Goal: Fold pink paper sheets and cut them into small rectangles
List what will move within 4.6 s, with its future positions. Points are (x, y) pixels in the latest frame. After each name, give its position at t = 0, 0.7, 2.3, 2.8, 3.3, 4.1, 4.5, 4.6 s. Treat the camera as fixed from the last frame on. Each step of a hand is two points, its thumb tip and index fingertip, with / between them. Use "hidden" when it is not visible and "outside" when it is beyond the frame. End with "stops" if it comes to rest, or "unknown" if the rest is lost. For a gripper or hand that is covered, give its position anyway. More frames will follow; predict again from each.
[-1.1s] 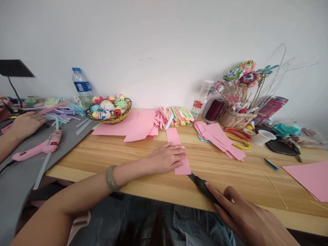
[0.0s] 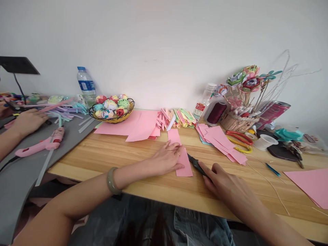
dark green utility knife: (200, 168) (205, 150) (215, 156) (215, 156) (214, 155) (213, 154) (206, 147) (208, 146)
folded pink paper strip: (183, 163) (183, 168) (177, 151) (177, 149) (189, 144) hidden hidden hidden
small pink paper rectangle: (174, 137) (174, 137) (177, 137) (178, 140) (182, 133) hidden hidden hidden
pink paper sheet: (142, 126) (142, 126) (142, 126) (142, 126) (142, 126) (146, 125) (213, 181) (208, 187)
left hand: (185, 167)/(185, 148) (184, 170)/(187, 153) (176, 145)/(175, 131) unknown
right hand: (209, 175)/(200, 163) (210, 157)/(206, 147) (178, 139)/(179, 135) (176, 147)/(173, 139) (187, 136)/(187, 137) (210, 152)/(209, 147) (206, 152)/(200, 138) (204, 154)/(202, 133)

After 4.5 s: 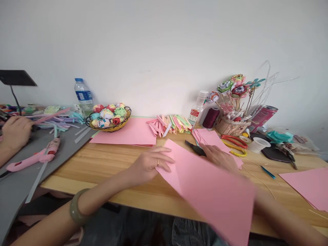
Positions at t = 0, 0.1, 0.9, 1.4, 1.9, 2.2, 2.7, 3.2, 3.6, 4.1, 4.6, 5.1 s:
dark green utility knife: (202, 153) (202, 152) (210, 159) stops
pink paper sheet: (208, 188) (204, 194) (189, 183) (181, 174) (182, 174) (187, 153) (189, 151) (191, 153) (193, 154) stops
left hand: (158, 163)/(170, 175) (160, 163)/(169, 174) (171, 183)/(179, 186) (165, 191)/(175, 197) (174, 174)/(173, 165) (181, 149)/(178, 147) (184, 146)/(175, 146) (184, 144)/(178, 141) (184, 144)/(178, 145) stops
right hand: (202, 157)/(196, 144) (200, 159)/(197, 139) (203, 193)/(189, 187) (194, 174)/(193, 158) (192, 171)/(191, 154) (192, 149)/(190, 149) (195, 146)/(196, 151) (196, 145)/(197, 150) (197, 145)/(198, 151) (199, 145)/(203, 156) (200, 145)/(204, 157) (200, 145)/(202, 155)

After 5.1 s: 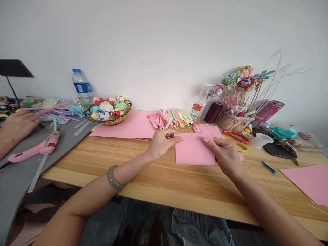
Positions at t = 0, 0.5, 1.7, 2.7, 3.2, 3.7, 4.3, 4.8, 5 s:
dark green utility knife: (213, 154) (213, 154) (213, 154) (213, 154) (213, 154) (213, 154) (213, 154) (207, 145) (208, 148)
pink paper sheet: (195, 149) (192, 149) (181, 157) (179, 155) (177, 156) (179, 156) (181, 159) (180, 155) (181, 155)
left hand: (185, 140)/(181, 138) (183, 139)/(179, 139) (178, 152)/(179, 151) (193, 200)/(200, 175) (191, 216)/(194, 180) (163, 175)/(172, 166) (167, 152)/(175, 160) (179, 164)/(184, 156) (185, 163)/(182, 151)
right hand: (202, 139)/(203, 149) (204, 137)/(201, 140) (187, 147)/(184, 151) (190, 149)/(185, 151) (188, 151)/(183, 151) (188, 150)/(183, 149) (185, 149)/(180, 150) (208, 147)/(204, 142) (210, 157)/(210, 147)

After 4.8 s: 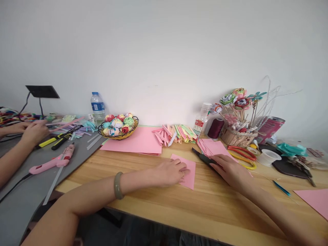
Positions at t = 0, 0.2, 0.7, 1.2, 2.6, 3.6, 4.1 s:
dark green utility knife: (209, 161) (211, 165) (215, 169) (227, 207) hidden (222, 202) (223, 200)
left hand: (184, 180)/(188, 173) (190, 180)/(186, 166) (189, 174)/(186, 157) (188, 173)/(189, 160) stops
right hand: (212, 163)/(207, 158) (215, 174)/(215, 163) (221, 179)/(216, 168) (242, 224)/(224, 200) unknown

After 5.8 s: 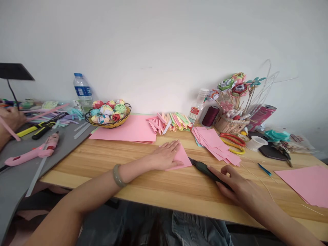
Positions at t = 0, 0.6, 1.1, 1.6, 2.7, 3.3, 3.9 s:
dark green utility knife: (209, 173) (203, 163) (194, 147) (198, 148) stops
pink paper sheet: (178, 156) (179, 156) (178, 156) (175, 155) (188, 146) (189, 164) (187, 173)
pink paper half sheet: hidden hidden hidden hidden (163, 134) (169, 158) (169, 158)
left hand: (184, 164)/(181, 144) (184, 164)/(180, 144) (184, 163)/(179, 143) (175, 153)/(176, 134) (157, 133)/(163, 123) (179, 163)/(177, 166) (176, 170)/(176, 174)
right hand: (220, 180)/(208, 169) (210, 168)/(201, 157) (200, 154)/(195, 144) (186, 158)/(186, 146) (196, 142)/(198, 149) (200, 159)/(191, 152) (199, 173)/(197, 178)

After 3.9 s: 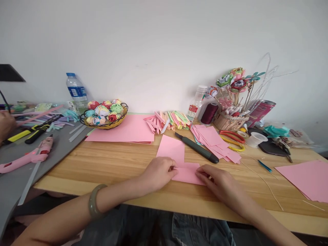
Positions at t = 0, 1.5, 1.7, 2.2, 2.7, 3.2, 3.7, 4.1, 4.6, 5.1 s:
pink paper sheet: (187, 173) (189, 150) (189, 150) (190, 149) (190, 149) (191, 151) (190, 147) (191, 169) stops
left hand: (175, 171)/(176, 174) (180, 148)/(178, 144) (180, 147)/(177, 143) (179, 146)/(178, 143) (179, 146)/(177, 144) (179, 146)/(176, 145) (180, 147)/(177, 148) (179, 168)/(179, 174) (180, 176)/(179, 175) (184, 177)/(190, 174)
right hand: (199, 173)/(197, 178) (201, 146)/(199, 146) (201, 146)/(199, 146) (202, 146)/(199, 145) (202, 145)/(199, 144) (204, 146)/(200, 147) (206, 149)/(201, 150) (209, 176)/(199, 176) (202, 177)/(200, 182) (201, 178)/(190, 172)

